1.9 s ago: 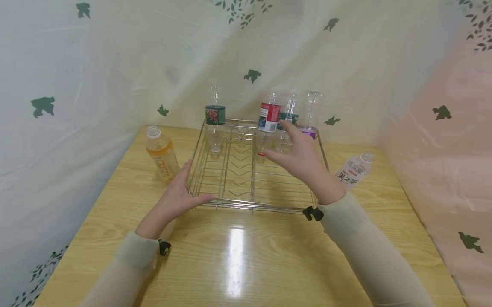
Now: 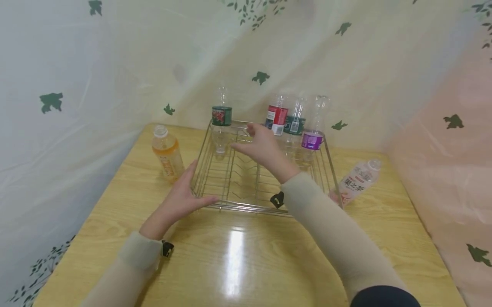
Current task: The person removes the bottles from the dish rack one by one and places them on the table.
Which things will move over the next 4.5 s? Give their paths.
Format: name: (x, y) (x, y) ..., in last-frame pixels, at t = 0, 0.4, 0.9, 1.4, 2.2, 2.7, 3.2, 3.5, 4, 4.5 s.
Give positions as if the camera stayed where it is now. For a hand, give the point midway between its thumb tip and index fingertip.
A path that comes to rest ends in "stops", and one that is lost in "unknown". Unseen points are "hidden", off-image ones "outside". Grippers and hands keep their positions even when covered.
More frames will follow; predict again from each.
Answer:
right hand: (239, 135) (230, 133) (227, 132) (226, 132) (218, 130) (218, 130) (218, 130) (216, 130) (221, 128) (228, 129)

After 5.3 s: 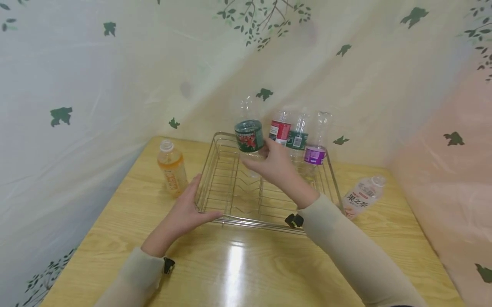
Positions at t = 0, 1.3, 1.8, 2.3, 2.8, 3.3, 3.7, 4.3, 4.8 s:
clear bottle with green and red label: (250, 140) (272, 177) (273, 186) (272, 194) (266, 204) (261, 209) (259, 209) (240, 195) (217, 184)
left hand: (211, 192) (212, 192) (225, 188) (238, 188) (252, 199) (253, 210) (250, 212) (231, 196) (209, 190)
right hand: (248, 154) (278, 183) (283, 191) (284, 197) (280, 208) (276, 211) (274, 211) (299, 202) (328, 206)

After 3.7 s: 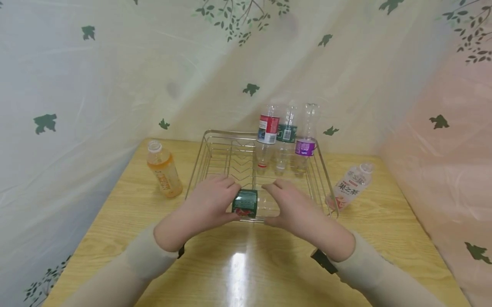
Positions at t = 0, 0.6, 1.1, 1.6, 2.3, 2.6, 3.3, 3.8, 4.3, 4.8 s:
clear bottle with green and red label: (248, 203) (224, 191) (200, 180) (179, 175) (160, 179) (156, 185) (157, 188) (157, 189) (160, 195) (160, 195)
left hand: (239, 207) (220, 193) (197, 188) (177, 185) (164, 192) (160, 195) (162, 198) (160, 197) (147, 182) (143, 171)
right hand: (264, 204) (287, 194) (316, 196) (323, 202) stops

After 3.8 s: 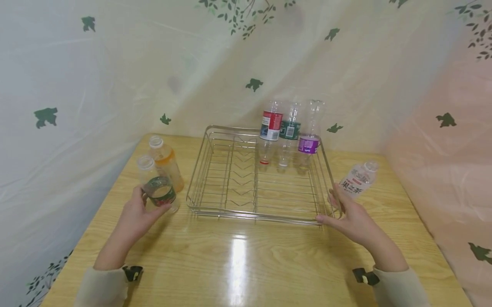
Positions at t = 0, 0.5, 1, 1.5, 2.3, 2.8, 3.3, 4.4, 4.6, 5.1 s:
left hand: (161, 194) (148, 178) (144, 167) (142, 156) (152, 142) (183, 141) (213, 148) (247, 143) (251, 141) (261, 138)

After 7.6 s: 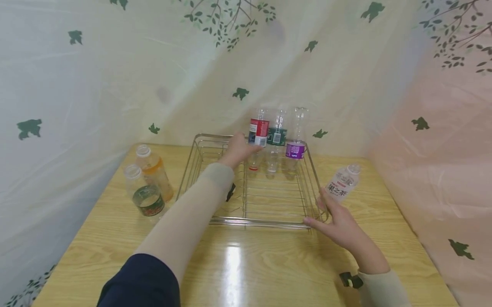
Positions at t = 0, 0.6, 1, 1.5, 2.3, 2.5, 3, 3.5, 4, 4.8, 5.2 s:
clear bottle with red and white label: (258, 136) (258, 136) (259, 136) (258, 136) (257, 134) (256, 132) (258, 129) (263, 130) (263, 132) (259, 141) (255, 147)
left hand: (255, 143) (258, 144) (263, 145) (264, 143) (261, 140) (261, 139) (261, 136) (265, 136) (266, 139) (261, 148) (256, 151)

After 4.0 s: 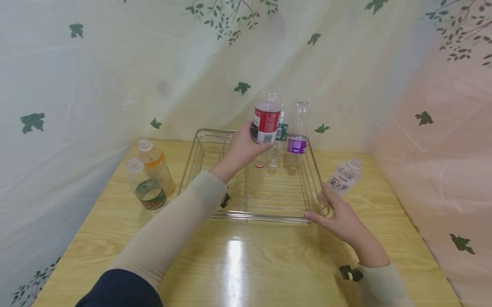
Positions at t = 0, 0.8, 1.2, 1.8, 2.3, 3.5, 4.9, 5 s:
clear bottle with red and white label: (265, 127) (261, 136) (257, 142) (254, 150) (253, 156) (251, 170) (255, 180) (255, 181)
left hand: (268, 134) (262, 143) (258, 146) (253, 157) (252, 164) (246, 176) (247, 182) (248, 182)
right hand: (316, 198) (315, 197) (316, 197) (316, 197) (316, 197) (315, 194) (295, 186) (291, 185)

